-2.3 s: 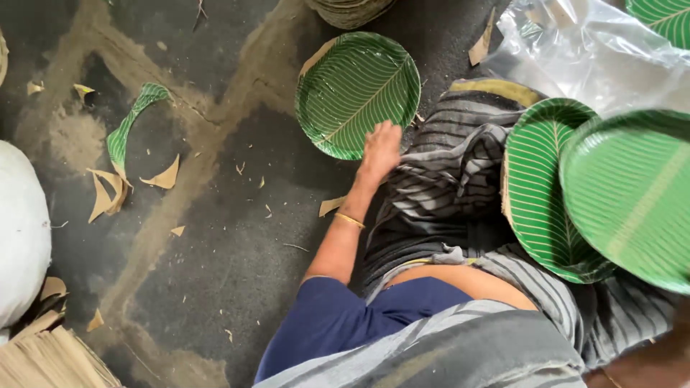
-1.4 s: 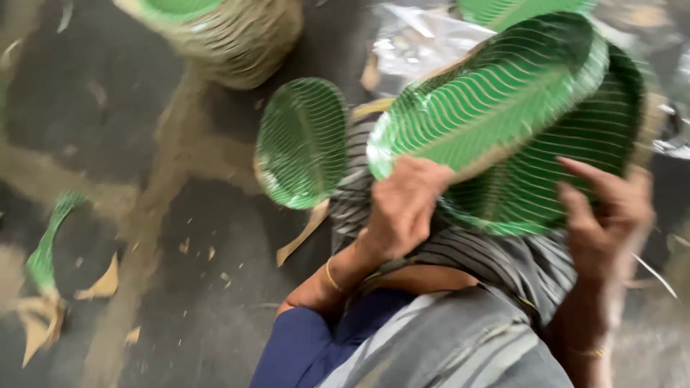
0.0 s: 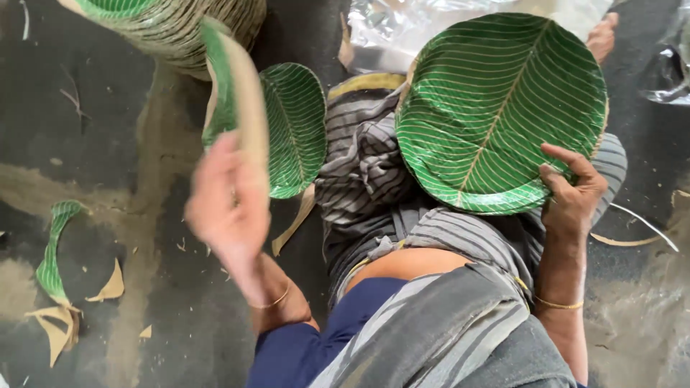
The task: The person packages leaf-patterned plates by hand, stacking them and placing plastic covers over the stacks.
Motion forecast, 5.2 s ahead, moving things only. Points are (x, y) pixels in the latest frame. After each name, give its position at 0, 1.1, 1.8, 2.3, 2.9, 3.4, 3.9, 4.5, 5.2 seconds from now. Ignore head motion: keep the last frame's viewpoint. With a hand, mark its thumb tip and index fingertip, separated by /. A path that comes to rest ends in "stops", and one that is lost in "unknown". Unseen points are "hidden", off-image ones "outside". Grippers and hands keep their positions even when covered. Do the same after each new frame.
green leaf-patterned plate: (235, 113) (253, 172) stops
stack of green leaf-patterned plates: (501, 113) (541, 128) (535, 138) (525, 146) (514, 153) (522, 133) (518, 130) (495, 120) (491, 120)
green leaf-patterned plate: hidden outside outside (502, 136) (502, 136) hidden hidden hidden hidden
green leaf-patterned plate: hidden hidden hidden outside outside (521, 133) (511, 129) hidden hidden
left hand: (240, 165)/(230, 140) (246, 20)/(229, 15) outside outside outside (473, 223)/(480, 213) (446, 215)/(452, 202) (466, 162)/(483, 144) (467, 167)/(472, 142)
right hand: (543, 170)/(549, 148) (573, 186)/(575, 177) (576, 187)/(580, 170) unknown

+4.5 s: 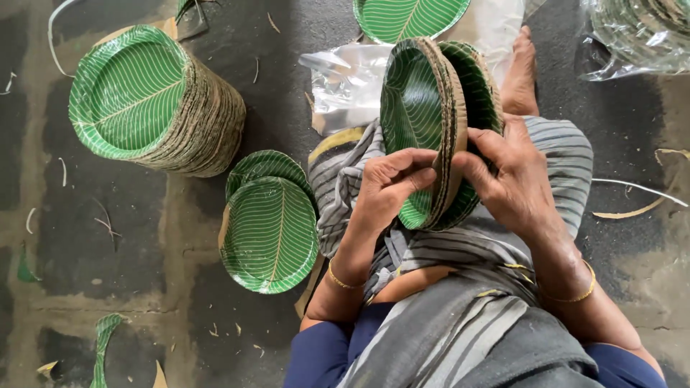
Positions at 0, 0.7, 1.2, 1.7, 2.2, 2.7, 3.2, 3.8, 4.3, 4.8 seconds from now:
stack of green leaf-patterned plates: (442, 134) (436, 136) (442, 138) (431, 142) (436, 144) (422, 145) (440, 141) (570, 169) (556, 171) (563, 178)
left hand: (434, 175)/(442, 156) (432, 179)/(430, 157) (414, 175)/(422, 158) (426, 183)/(422, 160) (437, 186)/(439, 171) (339, 176)/(327, 137) (435, 193)/(416, 133) (456, 172)/(483, 171) (493, 142)/(495, 132) (501, 144)/(498, 119)
right hand: (459, 154)/(465, 129) (427, 195)/(454, 136) (448, 192)/(466, 144) (426, 210)/(454, 151) (434, 208)/(455, 156) (476, 178)/(479, 155) (457, 185)/(470, 127) outside/(671, 153) (612, 196)/(629, 175) (500, 180)/(550, 135)

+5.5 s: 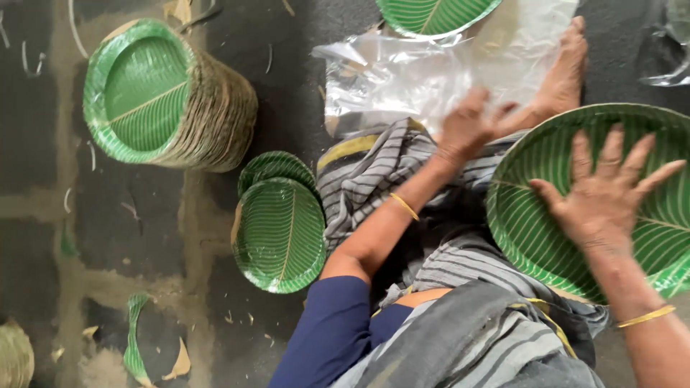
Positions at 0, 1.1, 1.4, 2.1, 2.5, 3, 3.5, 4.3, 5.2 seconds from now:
stack of green leaf-patterned plates: (598, 203) (623, 219) stops
clear plastic bag: (415, 78) (491, 98) (520, 116) (473, 125) (465, 126) (437, 124) (442, 127) (439, 154) outside
left hand: (512, 110)/(489, 99) (458, 122)/(456, 120) (426, 123)/(436, 131) (520, 218)/(539, 210) (527, 244)/(530, 234) (556, 222)/(542, 210) (538, 198)/(533, 200) (572, 192)/(560, 184) (472, 37)/outside
right hand: (531, 186)/(580, 129) (580, 178)/(546, 145) (563, 166)/(556, 164) (583, 204)/(588, 209) (593, 193)/(588, 190) (565, 191)/(553, 198) (566, 191)/(560, 204) (569, 216)/outside outside

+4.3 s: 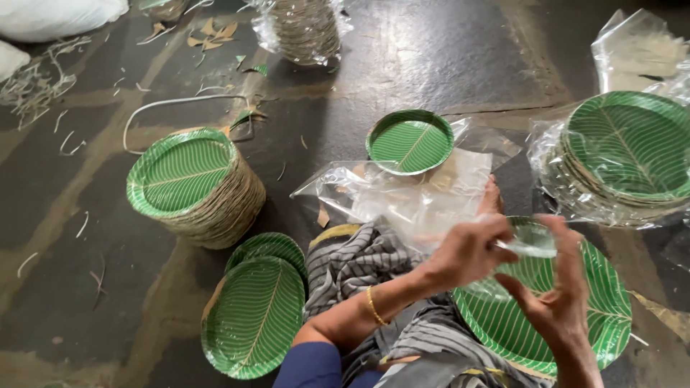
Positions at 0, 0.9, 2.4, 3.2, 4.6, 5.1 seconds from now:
stack of green leaf-patterned plates: (542, 299) (542, 299) (542, 299) (552, 286) (658, 96) (658, 96)
clear plastic bag: (426, 216) (586, 167) (607, 244) (561, 277) (650, 101) (650, 101)
left hand: (507, 248)/(499, 242) (446, 157)/(454, 124) (460, 282)/(449, 277) (433, 285)/(418, 280) unknown
right hand: (507, 265)/(557, 219) (672, 223)/(662, 224) (638, 345)/(637, 336) (616, 339)/(609, 339) (338, 348)/(333, 337) unknown

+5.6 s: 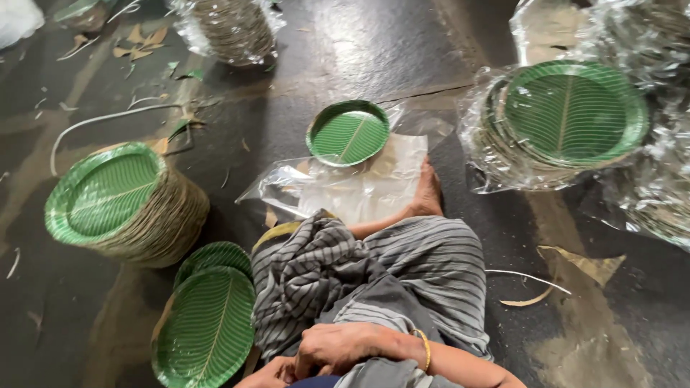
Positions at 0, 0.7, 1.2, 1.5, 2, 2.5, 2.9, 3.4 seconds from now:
green leaf-patterned plate: (204, 328) (204, 328) (216, 301) (215, 299) (213, 253) stops
green leaf-patterned plate: (105, 194) (105, 194) (105, 194) (105, 194) (105, 194) (135, 184) (108, 178) (270, 180)
left hand: (301, 385)/(306, 381) outside (272, 346)/(269, 339) (288, 305)/(281, 300) (286, 262)/(281, 261) (190, 197)/(179, 201) (142, 179)/(141, 176) (355, 225)/(358, 212)
right hand: outside/(315, 382) (322, 386)/(328, 371) (382, 274)/(386, 278) (396, 251)/(396, 260) (397, 244)/(395, 252) (397, 250)/(393, 261) (382, 254)/(378, 262) (358, 199)/(357, 174)

